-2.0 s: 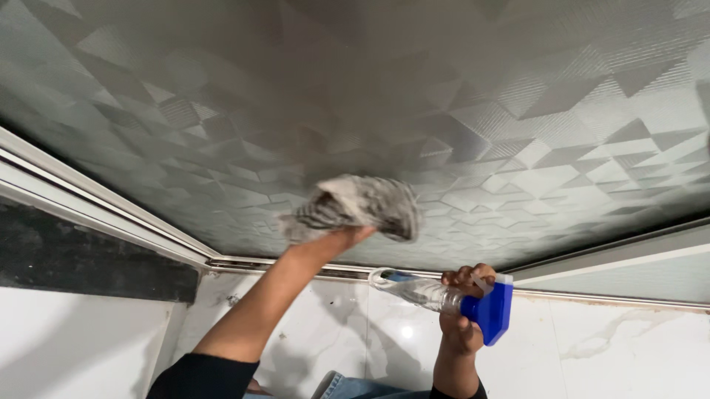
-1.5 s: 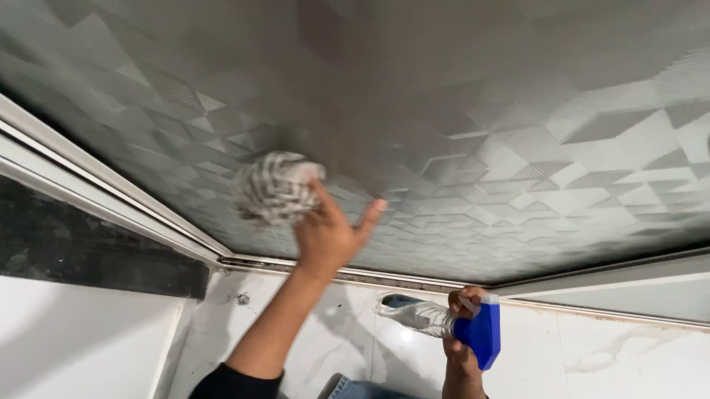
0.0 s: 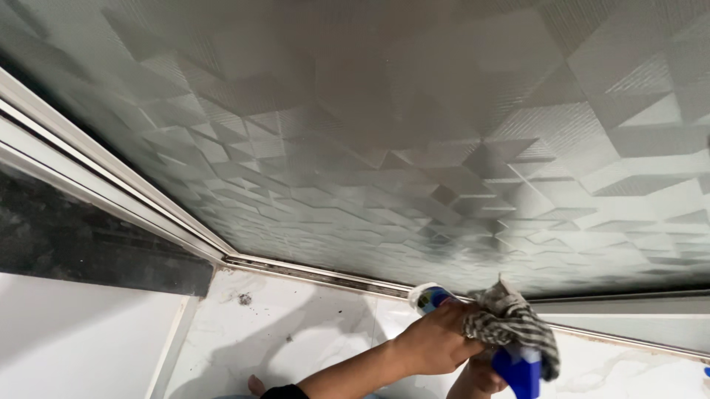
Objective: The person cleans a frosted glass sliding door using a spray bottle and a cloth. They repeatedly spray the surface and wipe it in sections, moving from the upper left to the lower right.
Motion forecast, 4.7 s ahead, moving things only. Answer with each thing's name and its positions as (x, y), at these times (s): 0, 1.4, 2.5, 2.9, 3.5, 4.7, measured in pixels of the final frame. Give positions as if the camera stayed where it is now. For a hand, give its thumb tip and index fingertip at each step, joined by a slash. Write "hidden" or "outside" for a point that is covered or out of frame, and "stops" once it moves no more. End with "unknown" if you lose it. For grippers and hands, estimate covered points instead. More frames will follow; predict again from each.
clear spray bottle with blue nozzle: (488, 344) (458, 274) (469, 276) (465, 275) (464, 288) (517, 303)
grey checkered cloth: (513, 323) (528, 345) (509, 331) (506, 334) (509, 331) (524, 333)
left hand: (477, 352)/(487, 341) (484, 294)/(464, 257) (488, 291)/(492, 252) (479, 272)/(480, 249) (479, 301)/(486, 269) (523, 325)/(538, 283)
right hand: (511, 374)/(524, 335) (539, 361)/(568, 357) (510, 341)/(560, 346) (504, 343)/(555, 349) (509, 340)/(555, 346) (529, 338)/(556, 344)

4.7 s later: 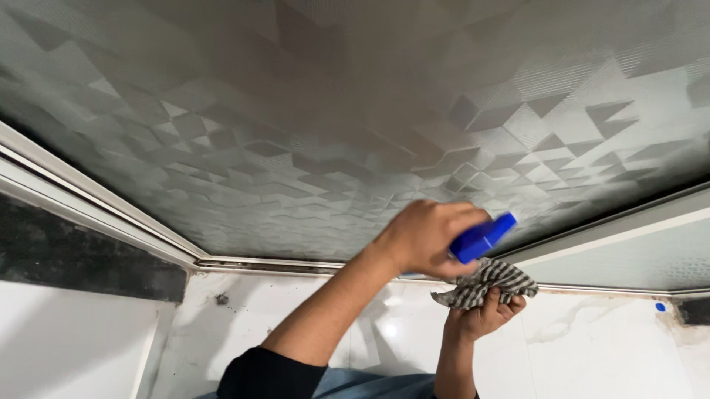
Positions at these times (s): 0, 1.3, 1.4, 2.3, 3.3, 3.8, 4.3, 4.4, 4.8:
clear spray bottle with blue nozzle: (466, 245) (455, 223) (450, 226) (409, 237) (389, 230) stops
grey checkered cloth: (488, 284) (555, 243) (542, 244) (558, 226) (488, 237) (565, 229) (400, 236) (412, 233) (486, 197)
left hand: (471, 262)/(482, 227) (456, 235)/(460, 215) (456, 234)/(459, 216) (429, 236)/(419, 222) (410, 218)/(420, 202) (409, 219)/(420, 200) (406, 220)/(416, 200) (406, 219)/(416, 200) (417, 211)/(417, 196)
right hand: (492, 288)/(515, 290) (512, 237)/(562, 245) (506, 236)/(554, 242) (508, 223)/(563, 224) (484, 243)/(488, 238) (505, 226)/(548, 223) (405, 248)/(397, 244) (414, 245)/(404, 238) (425, 226)/(478, 195)

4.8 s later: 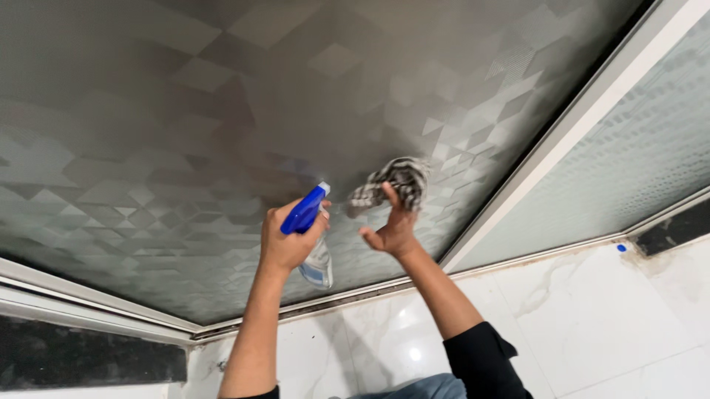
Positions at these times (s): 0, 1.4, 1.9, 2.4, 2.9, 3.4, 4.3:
clear spray bottle with blue nozzle: (308, 235) (375, 327) (375, 281) (391, 304) (376, 328) (368, 316) (386, 332)
grey checkered cloth: (393, 184) (396, 263) (393, 237) (415, 254) (400, 275) (390, 269) (402, 269)
left hand: (326, 215)/(323, 203) (408, 338)/(375, 300) (374, 341)/(346, 294) outside outside/(278, 377) outside/(290, 378) (361, 338)/(362, 281)
right hand: (355, 228)/(383, 185) (346, 340)/(389, 290) (348, 294)/(388, 248) (366, 312)/(410, 274) (354, 333)/(402, 290) (350, 326)/(394, 289) (406, 316)/(385, 279)

